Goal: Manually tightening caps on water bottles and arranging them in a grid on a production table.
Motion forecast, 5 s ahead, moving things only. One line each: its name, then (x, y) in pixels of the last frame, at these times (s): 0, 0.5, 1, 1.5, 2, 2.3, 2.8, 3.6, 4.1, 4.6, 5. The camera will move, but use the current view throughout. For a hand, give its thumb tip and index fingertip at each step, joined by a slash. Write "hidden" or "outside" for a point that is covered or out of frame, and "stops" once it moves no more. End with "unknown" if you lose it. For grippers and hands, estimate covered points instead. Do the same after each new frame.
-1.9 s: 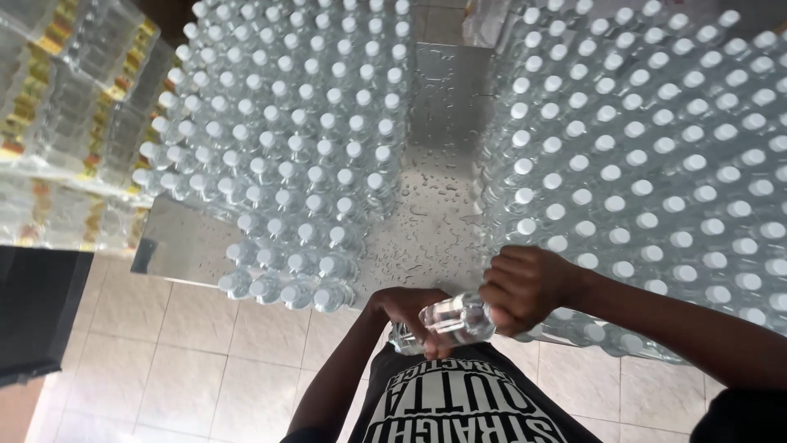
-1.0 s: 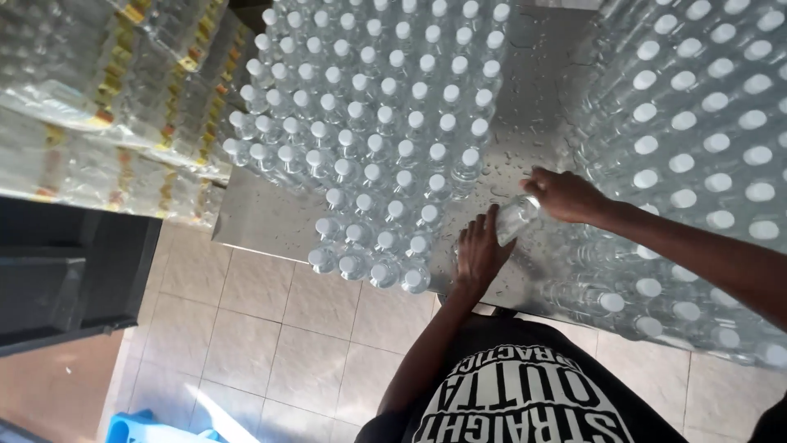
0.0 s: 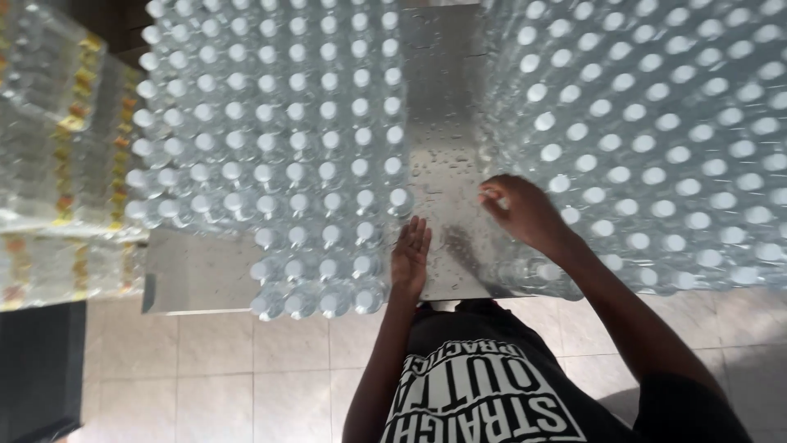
clear water bottle with white cap: (529, 271) (524, 271) (525, 280) (488, 253) (479, 252) (475, 257) (491, 294) (523, 283) (530, 290) (513, 302) (505, 306)
left hand: (415, 235)/(411, 225) (492, 280)/(484, 237) (543, 299)/(520, 253) (510, 244)/(490, 240) (511, 248)/(484, 239) (496, 263)/(480, 244) (505, 326)/(502, 278) (534, 315)/(522, 260) (533, 328)/(532, 283) (511, 333)/(529, 300) (499, 335)/(519, 305)
right hand: (486, 200)/(482, 190) (537, 276)/(539, 253) (539, 289)/(536, 271) (607, 243)/(598, 209) (590, 261)/(586, 240) (544, 266)/(535, 242) (531, 267)/(521, 245) (564, 265)/(573, 258) (574, 279)/(560, 245) (555, 278)/(544, 262) (535, 272)/(532, 247)

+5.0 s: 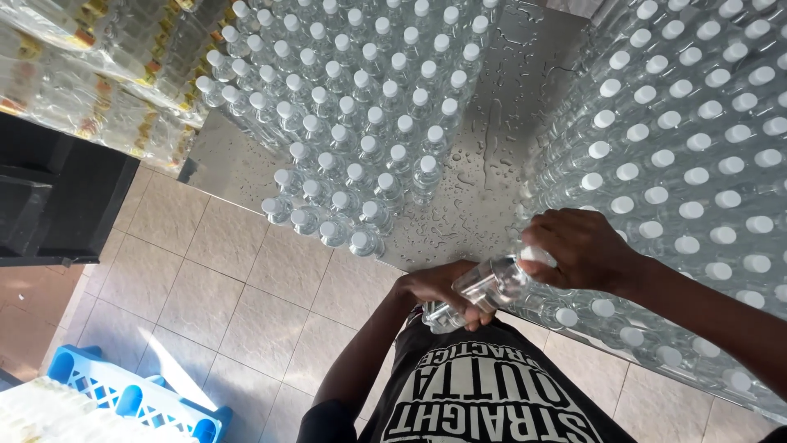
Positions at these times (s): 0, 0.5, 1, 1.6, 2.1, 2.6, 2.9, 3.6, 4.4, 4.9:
clear water bottle with white cap: (482, 290) (478, 303) (481, 257) (431, 226) (419, 204) stops
clear water bottle with white cap: (545, 308) (545, 308) (545, 308) (545, 308) (545, 308) (545, 308) (545, 308) (547, 297) (477, 256) (480, 250)
left hand: (466, 318)/(498, 302) (462, 327)/(489, 323) (488, 284)/(482, 246) (452, 238)/(422, 212) (424, 231)/(425, 220) (481, 250)/(481, 220) (494, 284)/(496, 249) (512, 316)/(523, 269) (498, 258)/(484, 243) (506, 250)/(489, 241)
right hand: (522, 268)/(532, 249) (524, 267)/(526, 264) (514, 215)/(534, 244) (437, 218)/(439, 206) (441, 221)/(442, 192) (571, 236)/(551, 214) (596, 269)/(599, 263) (545, 312)/(559, 307) (546, 254)/(561, 226) (564, 273)/(566, 257)

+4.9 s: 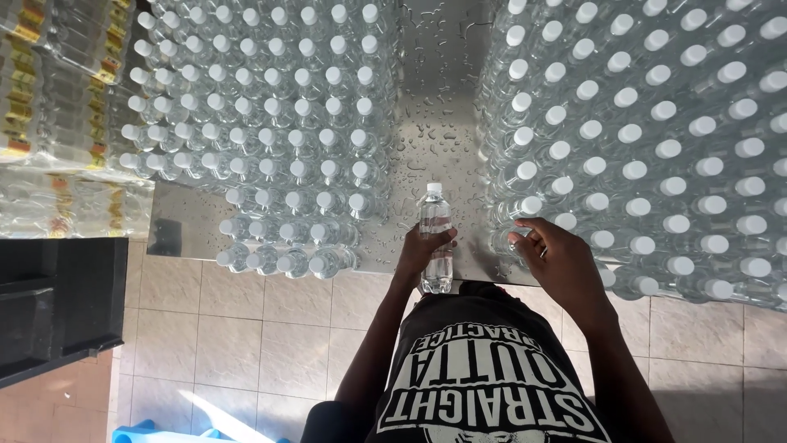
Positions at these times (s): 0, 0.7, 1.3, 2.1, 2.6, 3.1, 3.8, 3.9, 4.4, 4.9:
clear water bottle with white cap: (435, 239) (444, 238) (467, 259) (461, 267) (458, 287) (451, 326) (420, 281) (417, 282) (420, 283) (388, 250)
left hand: (462, 230)/(449, 223) (469, 244)/(460, 217) (475, 292)/(474, 240) (466, 298)/(463, 246) (460, 320)/(467, 268) (448, 347)/(482, 311) (439, 296)/(423, 260) (430, 294)/(422, 260) (427, 282)/(432, 257) (416, 258)/(380, 232)
right hand: (515, 240)/(514, 224) (508, 233)/(504, 209) (503, 226)/(521, 242) (500, 246)/(521, 260) (502, 281)/(512, 279) (498, 345)/(502, 301) (454, 238)/(475, 257) (448, 243)/(470, 263) (451, 260)/(467, 277) (386, 247)/(395, 234)

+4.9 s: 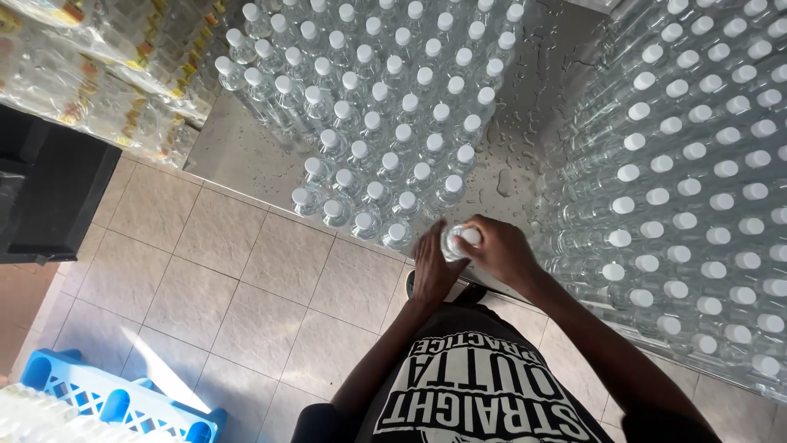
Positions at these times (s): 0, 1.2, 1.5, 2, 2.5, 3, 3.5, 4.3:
clear water bottle with white cap: (456, 242) (433, 225) stops
clear water bottle with white cap: (584, 268) (584, 268) (581, 271) (571, 257) (523, 233) (529, 237) (551, 243) (547, 275)
left hand: (471, 259)/(444, 223) (471, 259)/(474, 248) (521, 286)/(524, 257) (553, 296)/(553, 235) (532, 233)/(516, 220) (536, 239)/(522, 224) (555, 263)/(552, 227) (541, 311)/(546, 252)
right hand: (459, 238)/(466, 229) (586, 273)/(598, 267) (566, 275)/(586, 268) (580, 241)/(585, 218) (634, 251)/(653, 220) (612, 254)/(619, 226) (615, 251)/(614, 216) (580, 264)/(577, 268)

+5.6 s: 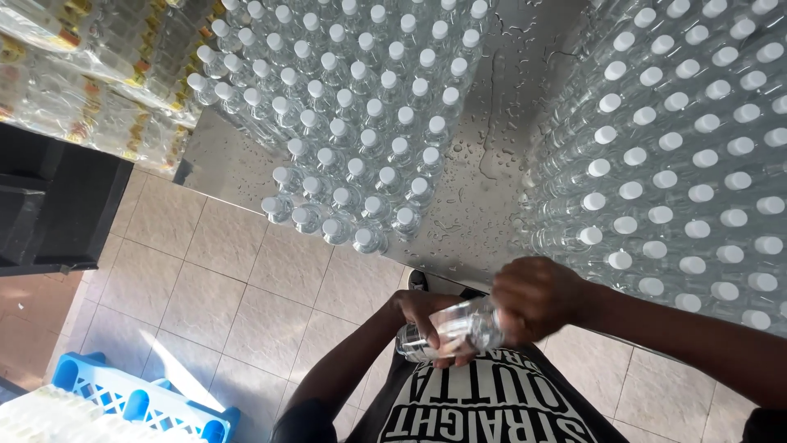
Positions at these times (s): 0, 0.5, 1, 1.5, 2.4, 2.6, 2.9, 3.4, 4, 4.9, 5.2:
clear water bottle with white cap: (453, 332) (462, 283) (448, 271) (400, 259) (404, 253) stops
clear water bottle with white cap: (562, 237) (562, 237) (562, 237) (562, 237) (562, 237) (562, 237) (567, 239) (564, 249) (492, 231) (541, 248) (552, 229)
left hand: (433, 344)/(478, 342) (467, 298)/(478, 263) (463, 287)/(440, 244) (412, 276)/(379, 267) (447, 282)/(453, 275) (478, 272)/(479, 263) (501, 265)/(499, 255) (571, 291)/(558, 237) (516, 233)/(499, 224) (550, 289)/(553, 244) (544, 259)/(536, 215)
right hand: (505, 317)/(508, 306) (501, 262)/(515, 280) (459, 265)/(460, 250) (402, 259)/(400, 238) (600, 208)/(616, 197) (589, 208)/(604, 198) (574, 240)/(588, 234) (586, 243)/(584, 214) (604, 252)/(605, 227) (580, 225)/(592, 225) (589, 194)/(613, 223)

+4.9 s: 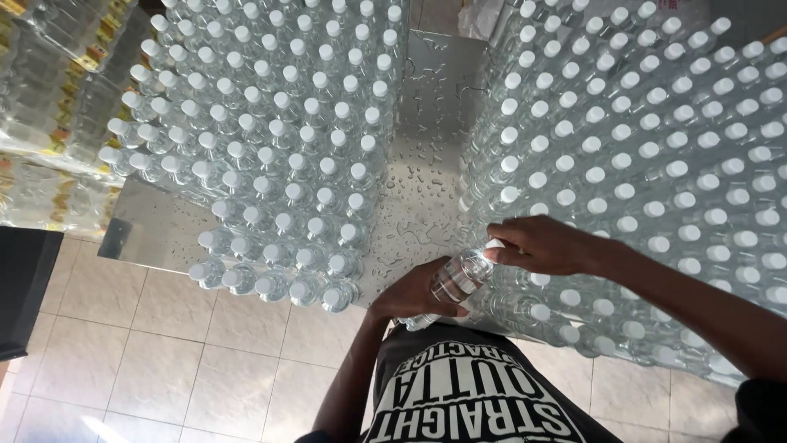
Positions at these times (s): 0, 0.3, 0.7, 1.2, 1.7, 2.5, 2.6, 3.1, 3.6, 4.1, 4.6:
clear water bottle with white cap: (456, 281) (468, 259) (476, 267) (472, 269) (466, 268) (443, 267) (448, 252) (439, 206) (455, 93) (432, 12) (420, 8)
left hand: (468, 319)/(470, 274) (466, 288)/(455, 246) (477, 300)/(469, 251) (472, 303)/(467, 254) (460, 308)/(485, 264) (397, 290)/(458, 284) (453, 279)/(465, 272) (435, 237)/(428, 187) (470, 192)/(424, 140) (449, 254)/(424, 214) (453, 252)/(438, 216)
right hand: (489, 254)/(502, 251) (496, 223)/(521, 246) (509, 251)/(526, 254) (510, 260)/(514, 240) (505, 262)/(503, 231) (470, 204)/(490, 224) (468, 191)/(498, 210) (460, 165)/(481, 182) (453, 73)/(459, 67) outside outside

